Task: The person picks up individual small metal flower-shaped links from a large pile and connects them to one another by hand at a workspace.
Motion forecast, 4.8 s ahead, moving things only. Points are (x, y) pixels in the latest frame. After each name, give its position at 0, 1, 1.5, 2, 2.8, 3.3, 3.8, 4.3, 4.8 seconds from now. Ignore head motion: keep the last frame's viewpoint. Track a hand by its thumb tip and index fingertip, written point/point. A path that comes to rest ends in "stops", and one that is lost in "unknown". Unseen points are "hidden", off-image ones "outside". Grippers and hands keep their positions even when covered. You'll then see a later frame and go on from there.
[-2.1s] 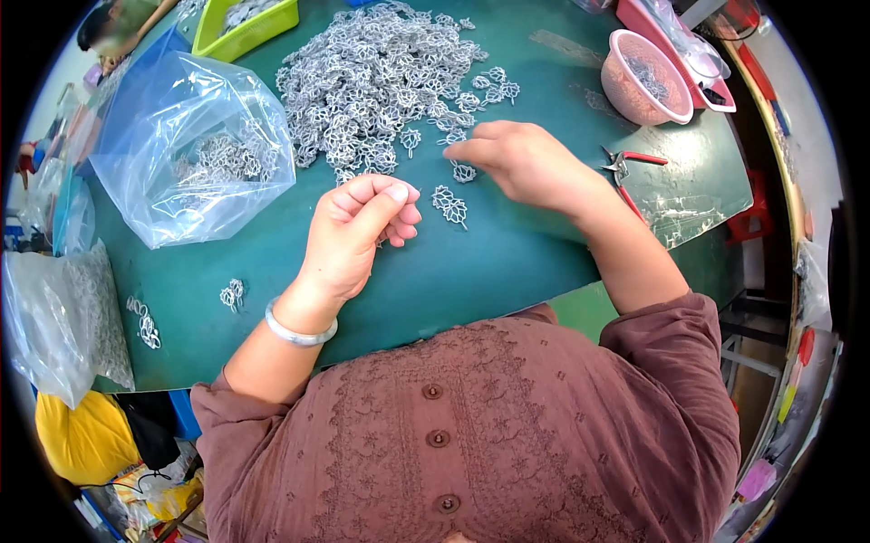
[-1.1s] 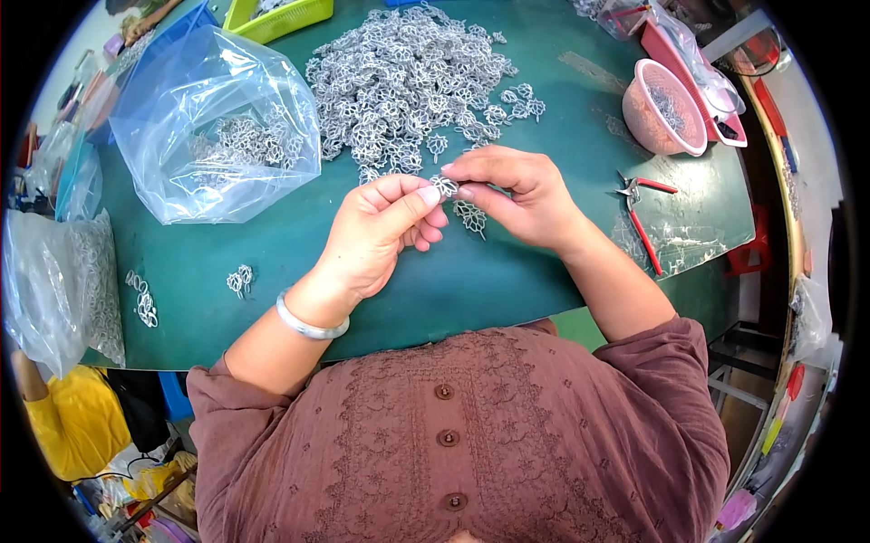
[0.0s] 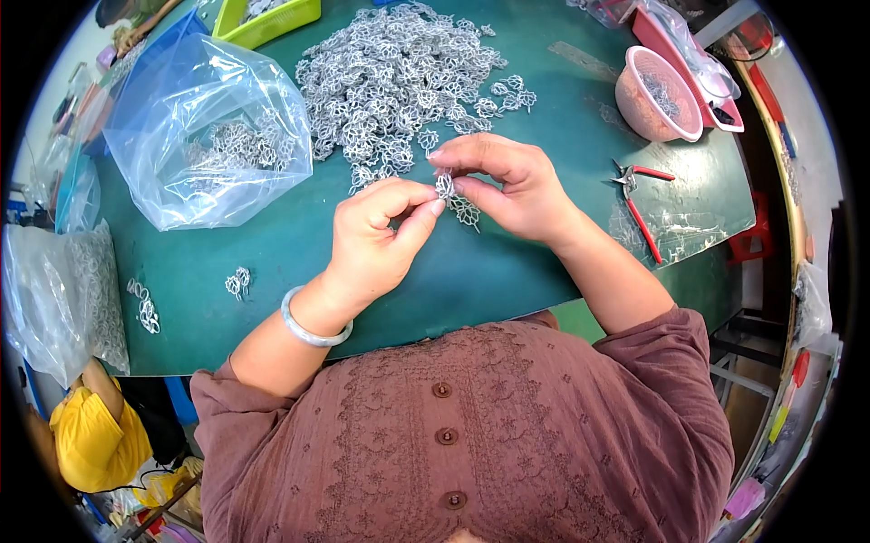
silver flower-shaped metal link: (444, 187) (435, 179) (435, 177) (436, 179) (435, 179) (435, 181) (431, 178) stops
left hand: (435, 207)/(434, 200) (420, 186)/(427, 184) (418, 186)/(425, 182) (422, 192)/(427, 182) (419, 186)/(424, 162) (417, 184)/(423, 164) (411, 177)/(418, 170) stops
right hand: (458, 181)/(441, 159) (456, 181)/(449, 169) (459, 177)/(459, 167) (458, 175)/(458, 170) (457, 185)/(454, 180) (456, 188)/(450, 181) (449, 198)/(446, 192) stops

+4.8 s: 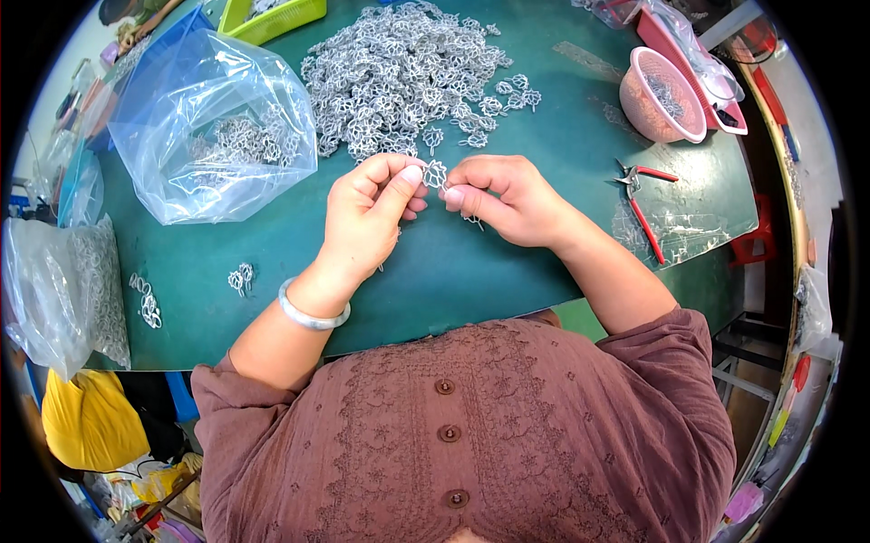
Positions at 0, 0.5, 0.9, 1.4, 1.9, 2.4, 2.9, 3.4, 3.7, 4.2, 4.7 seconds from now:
silver flower-shaped metal link: (434, 174) (436, 172) (438, 169) (439, 168) (407, 179) (406, 202) (406, 226) hidden hidden hidden (404, 230)
silver flower-shaped metal link: hidden hidden hidden hidden (460, 195) (448, 177) (445, 181) (468, 165) (504, 184) hidden hidden
silver flower-shaped metal link: (472, 216) (472, 216) (472, 216) (472, 216) (472, 216) (472, 216) (472, 216) (472, 216) (472, 216) (450, 191) (446, 188)
left hand: (414, 171)/(424, 166) (411, 172)/(426, 167) (414, 175)/(429, 165) (425, 184)/(427, 161) (391, 161)/(404, 147) (431, 185)/(440, 197) (430, 183)/(437, 189) (427, 180)/(434, 186) (416, 173)/(427, 183) (438, 190)/(445, 206) (429, 186)/(435, 200)
right hand: (452, 197)/(452, 196) (453, 186)/(450, 200) (457, 185)/(449, 197) (458, 181)/(453, 187) (465, 199)/(462, 178) (464, 178)/(460, 167) (455, 192)/(456, 161) (472, 170)/(457, 144) (472, 206)/(481, 194) (469, 197)/(476, 189) (462, 198)/(472, 185)

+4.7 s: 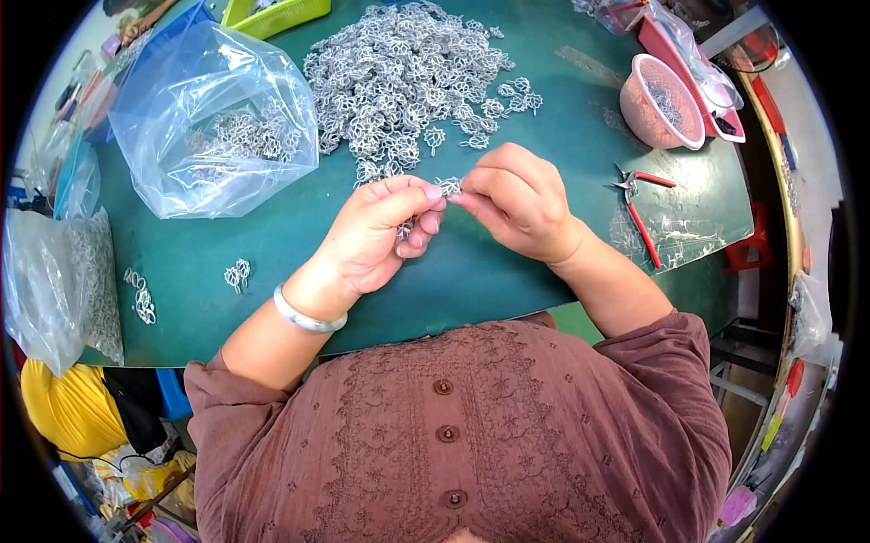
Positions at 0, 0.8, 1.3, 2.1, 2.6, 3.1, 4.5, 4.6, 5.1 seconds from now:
silver flower-shaped metal link: (404, 229) (411, 234) (412, 229) (399, 212) (398, 214) hidden hidden hidden hidden
silver flower-shaped metal link: (449, 187) (453, 187) (454, 186) (453, 188) (451, 188) (678, 75) hidden hidden hidden
silver flower-shaped metal link: hidden hidden hidden hidden hidden hidden (406, 183) (405, 182) (442, 175)
left hand: (430, 186)/(435, 200) (437, 190)/(450, 206) (433, 187)/(451, 205) (448, 199)/(441, 207) (449, 199)/(438, 210) (272, 92)/(282, 90) (399, 188)/(403, 190) (398, 186)/(402, 187) (365, 159)/(375, 164)
right hand: (463, 199)/(473, 186) (455, 202)/(468, 181) (457, 197)/(472, 184) (463, 192)/(468, 183) (463, 191)/(463, 180) (677, 76)/(677, 71) (413, 175)/(405, 176) (412, 174)/(403, 174) (420, 191)/(412, 177)

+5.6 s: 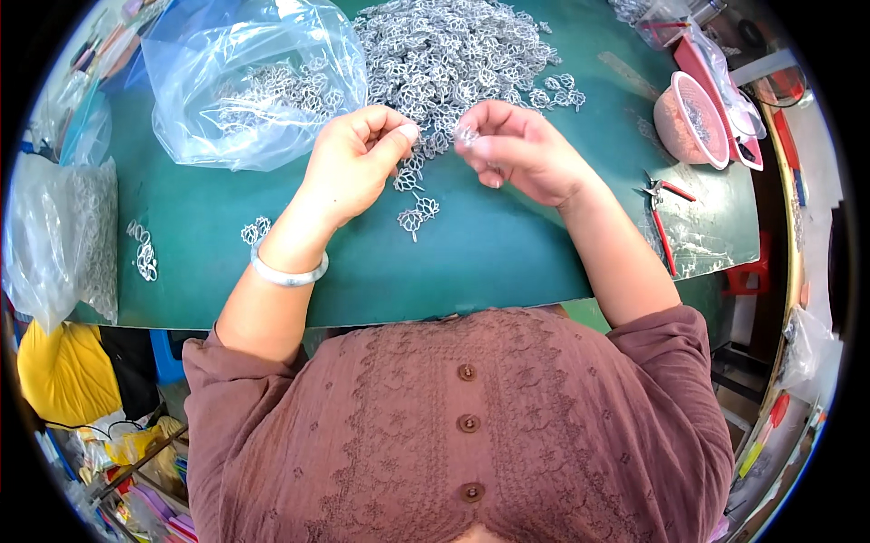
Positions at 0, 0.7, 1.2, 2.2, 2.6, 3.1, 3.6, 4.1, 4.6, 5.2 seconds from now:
silver flower-shaped metal link: (427, 208) (430, 200) (432, 208) (464, 169) hidden hidden hidden hidden hidden hidden
silver flower-shaped metal link: (411, 220) (411, 220) (411, 220) (411, 220) (414, 211) (448, 151) (451, 148) (646, 66) hidden hidden
left hand: (413, 131)/(417, 134) (416, 144)/(419, 148) (415, 143)/(419, 146) (413, 124)/(417, 144) (413, 127)/(422, 144) (439, 159)/(446, 143) (440, 156)/(444, 143) (404, 122)/(416, 123) (409, 124)/(417, 123) (411, 130)/(421, 129)
right hand: (478, 147)/(462, 132) (451, 206)/(439, 192) (449, 211)/(428, 197) (455, 164)/(443, 159) (426, 207)/(427, 196) (459, 157)/(464, 143) (456, 160)/(465, 145) (660, 64)/(660, 63) (709, 96)/(713, 81) (451, 142)/(451, 137)

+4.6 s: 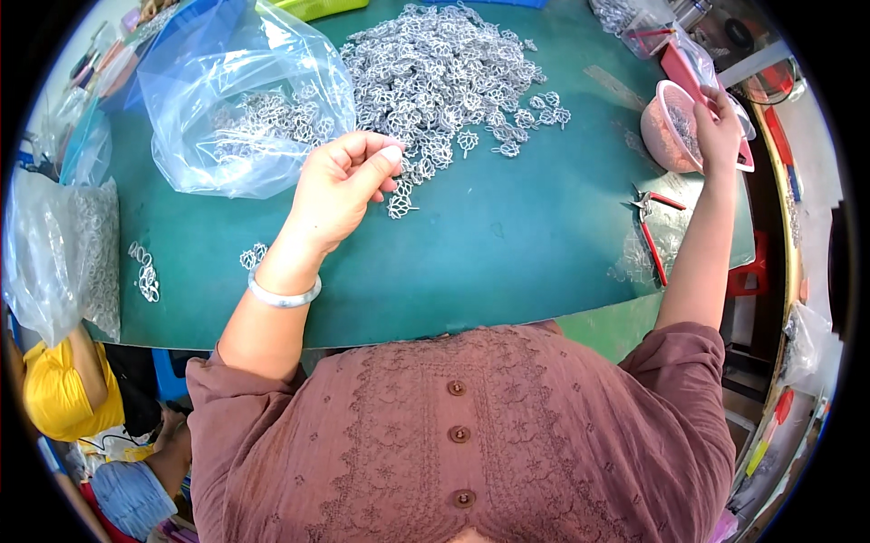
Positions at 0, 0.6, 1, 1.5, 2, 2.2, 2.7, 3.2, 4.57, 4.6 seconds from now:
silver flower-shaped metal link: hidden (421, 173) (440, 169) (435, 173) (429, 169) (430, 172) (429, 176) (428, 176) (430, 165) (430, 165)
left hand: (395, 152)/(403, 149) (398, 158)/(407, 156) (423, 178)/(438, 183) (418, 171)/(427, 182) (419, 173)/(423, 180) (423, 178)/(428, 182) (421, 172)/(428, 183) (414, 171)/(425, 185) (409, 165)/(422, 160) (409, 165)/(422, 160)
right hand: (694, 101)/(699, 86) (437, 167)/(437, 161) (452, 169)/(449, 156) (450, 176)/(447, 164) (444, 189)/(439, 159) (446, 189)/(430, 155) (441, 191)/(427, 167) (439, 191)/(431, 173) (453, 172)/(446, 157) (453, 172)/(446, 157)

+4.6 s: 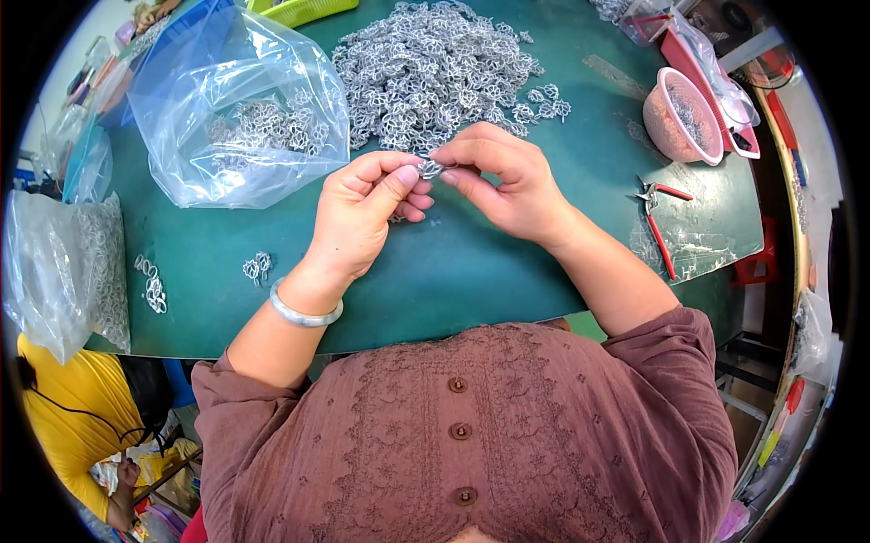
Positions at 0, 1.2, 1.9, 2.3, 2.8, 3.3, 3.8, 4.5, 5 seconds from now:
silver flower-shaped metal link: (428, 167) (429, 164) (419, 182) (385, 183) (392, 197) (399, 210) (381, 203) (367, 194) hidden
silver flower-shaped metal link: hidden hidden hidden (440, 152) (430, 176) (427, 179) (456, 155) (461, 164) (467, 158)
left hand: (407, 167)/(421, 161) (408, 168)/(416, 142) (407, 165)/(421, 147) (379, 156)/(400, 153) (412, 172)/(419, 173) (410, 171)/(424, 167) (394, 157)/(414, 150) (379, 150)/(396, 148) (411, 169)/(424, 176)
right hand: (452, 173)/(443, 157) (454, 172)/(443, 134) (451, 178)/(439, 132) (453, 168)/(450, 144) (445, 192)/(435, 166) (440, 197)/(434, 165) (467, 163)/(455, 141) (435, 186)/(427, 164) (444, 172)/(431, 150)

